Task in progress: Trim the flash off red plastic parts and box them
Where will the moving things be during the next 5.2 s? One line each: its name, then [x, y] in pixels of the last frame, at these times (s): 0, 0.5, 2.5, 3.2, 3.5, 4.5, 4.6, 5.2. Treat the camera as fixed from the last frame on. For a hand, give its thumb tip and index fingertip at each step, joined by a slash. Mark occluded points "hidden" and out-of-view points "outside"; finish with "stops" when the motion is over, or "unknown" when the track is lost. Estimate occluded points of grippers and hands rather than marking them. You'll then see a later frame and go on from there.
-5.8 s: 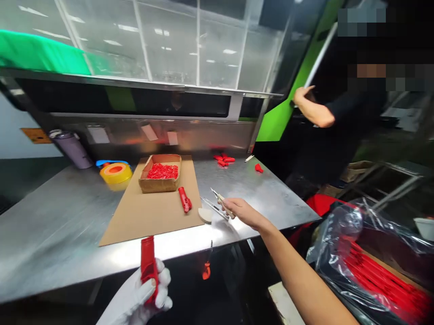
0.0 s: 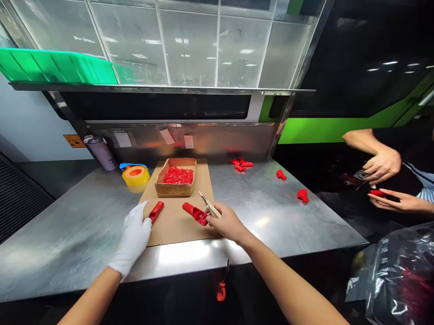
red plastic tube part: [195, 214] [163, 257] [167, 289] [166, 286] stops
beige-handled cutting pliers: [210, 207] [185, 261] [174, 307] [173, 306] [172, 306] [170, 309] [169, 307] [171, 303]
left hand: [152, 219]/[150, 203] [172, 252]/[179, 247] [175, 279]/[180, 268] [172, 302]/[178, 281] [173, 300]/[176, 284] [174, 297]/[175, 292] [175, 283]/[178, 281] [178, 293]/[180, 293]
right hand: [209, 216]/[206, 214] [184, 278]/[184, 265] [194, 312]/[195, 302] [194, 316]/[193, 310] [192, 320]/[192, 324] [192, 313]/[190, 319] [192, 310]/[189, 315] [193, 308]/[190, 312]

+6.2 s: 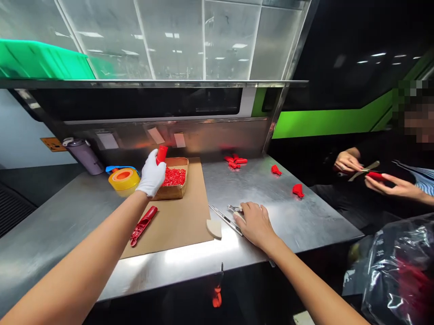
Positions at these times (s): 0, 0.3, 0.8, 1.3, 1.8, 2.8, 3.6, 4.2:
red plastic tube part: [161, 156] [157, 167] [146, 251] [128, 324] outside outside outside outside
beige-handled cutting pliers: [237, 211] [247, 210] [244, 219] stops
metal utility knife: [227, 220] [227, 220] [217, 212] [183, 279] [173, 316] outside outside [166, 318]
left hand: [167, 165]/[164, 154] [162, 169]/[163, 160] [144, 245]/[152, 231] [149, 312]/[151, 319] outside outside outside/[181, 324] outside
right hand: [238, 215]/[240, 210] [234, 217]/[233, 209] [229, 219]/[226, 220] [189, 273]/[183, 285] [180, 309]/[191, 318] [177, 324]/outside outside [174, 313]/[180, 317]

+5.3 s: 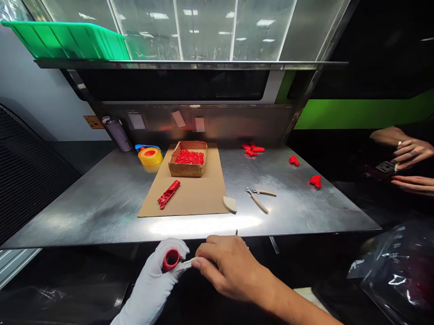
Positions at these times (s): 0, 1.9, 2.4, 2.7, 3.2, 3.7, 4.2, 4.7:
red plastic tube part: [170, 261] [170, 241] [176, 242] [177, 243] [179, 246] [177, 251] [186, 255] [188, 263]
metal utility knife: [188, 265] [229, 200] [181, 272] [191, 248] [184, 265] [190, 251] [220, 204] [211, 248]
off-white wedge sponge: [230, 204] [227, 202] [178, 247] [185, 234] [181, 247] [186, 238] [224, 206] [227, 207]
left hand: [189, 259]/[185, 260] [168, 223]/[179, 238] [177, 228]/[180, 247] unknown
right hand: [196, 262]/[201, 267] [230, 202]/[233, 202] [181, 252]/[181, 254] [186, 243]/[183, 246] [184, 256]/[185, 256] [188, 244]/[188, 244] [222, 208]/[215, 202] [189, 270]/[182, 261]

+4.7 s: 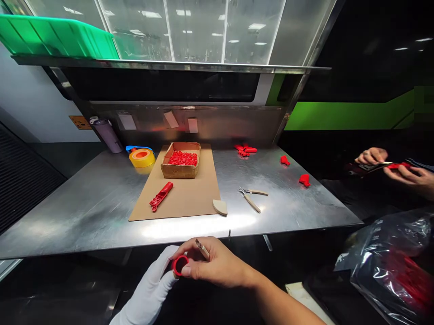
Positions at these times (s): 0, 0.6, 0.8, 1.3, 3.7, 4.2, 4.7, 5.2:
red plastic tube part: [161, 197] [161, 197] [161, 197] [161, 197] [161, 197] [154, 208] [140, 261] [154, 281]
red plastic tube part: [180, 266] [181, 274] [181, 275] [182, 276] hidden hidden hidden hidden
metal utility knife: [203, 250] [198, 249] [199, 250] [203, 256] [155, 242] [149, 228] [156, 287] [173, 263]
left hand: [181, 266]/[190, 249] [184, 273]/[192, 264] stops
right hand: [180, 274]/[174, 265] [179, 256]/[176, 276] [179, 257]/[175, 278] [182, 270]/[175, 278] [149, 244]/[147, 239] [153, 229]/[148, 224] [145, 309]/[152, 281] [180, 258]/[185, 263]

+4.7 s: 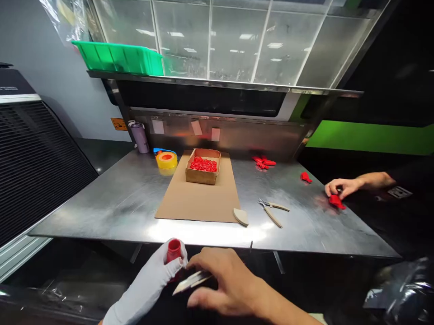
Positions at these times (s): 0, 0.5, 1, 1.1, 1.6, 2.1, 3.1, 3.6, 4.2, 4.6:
red plastic tube part: [174, 255] [186, 276] [188, 280] [187, 280] [183, 275] [183, 278] [181, 276] [179, 271] [180, 269] [181, 266]
metal utility knife: [192, 282] [206, 261] [202, 263] [202, 264] [200, 272] [202, 266] [199, 264] [195, 269] [199, 269] [219, 248]
left hand: [187, 255]/[181, 268] [199, 280]/[188, 287] [202, 280]/[193, 289] [201, 281]/[192, 289] [196, 274]/[183, 287] [201, 279]/[204, 262] [192, 271]/[183, 284] [193, 270]/[186, 281] [198, 269]/[190, 278] [190, 256]/[191, 261]
right hand: [185, 300]/[187, 275] [212, 259]/[218, 264] [207, 262]/[217, 264] [207, 263]/[217, 265] [205, 272]/[214, 274] [193, 283]/[188, 271] [204, 262]/[209, 266] [202, 268]/[206, 272] [199, 277]/[196, 274] [202, 251]/[204, 260]

